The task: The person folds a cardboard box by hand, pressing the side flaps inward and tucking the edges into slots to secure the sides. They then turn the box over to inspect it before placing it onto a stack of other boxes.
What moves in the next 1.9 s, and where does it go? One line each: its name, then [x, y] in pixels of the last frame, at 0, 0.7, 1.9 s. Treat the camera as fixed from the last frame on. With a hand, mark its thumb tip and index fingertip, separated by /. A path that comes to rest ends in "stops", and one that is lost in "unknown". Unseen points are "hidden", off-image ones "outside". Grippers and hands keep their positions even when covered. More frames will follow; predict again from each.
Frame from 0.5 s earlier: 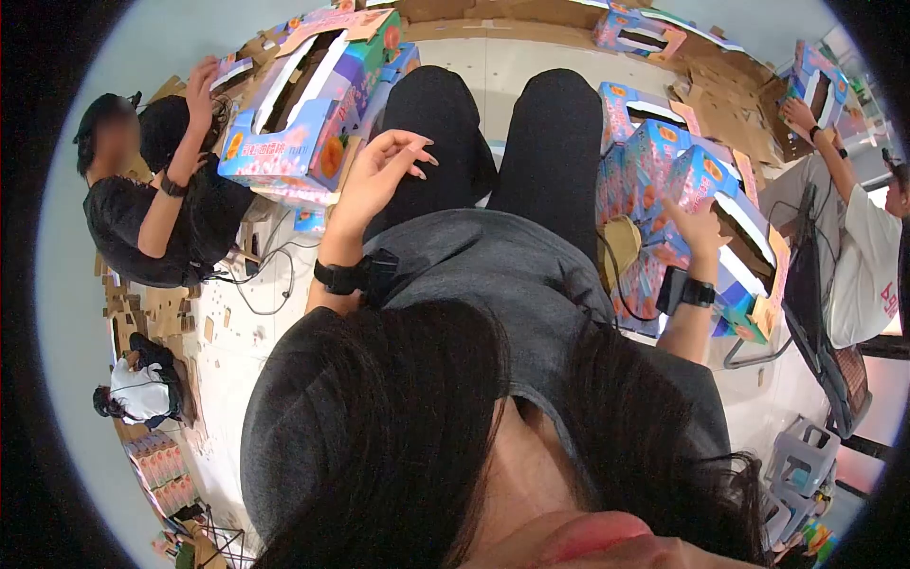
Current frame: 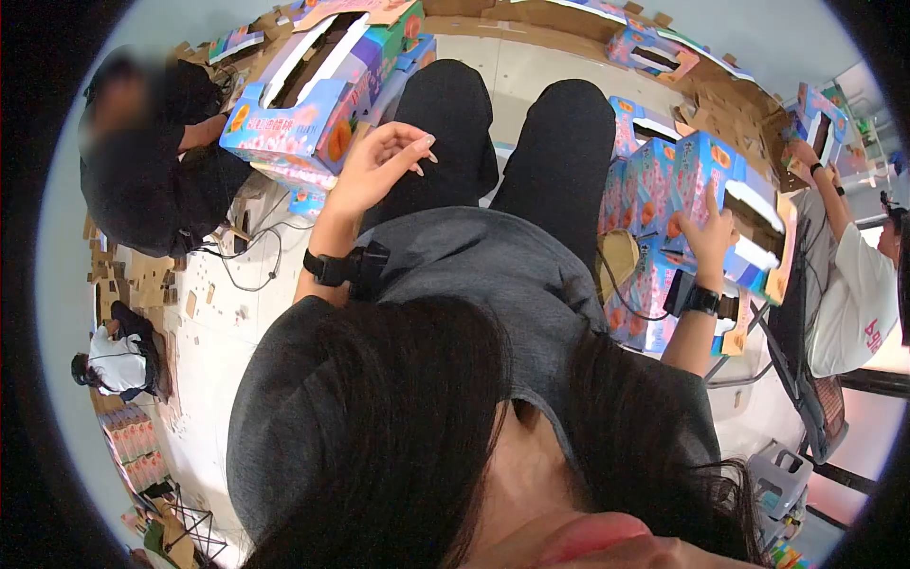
blue and pink printed cardboard box: [731, 213] [699, 191] [706, 193]
blue and pink printed cardboard box: [320, 83] [320, 83] [327, 40]
left hand: [423, 144]/[429, 140] [429, 155]/[432, 144] [327, 62]/[287, 53]
right hand: [680, 220]/[708, 183] [671, 196]/[691, 160] [670, 208]/[679, 193]

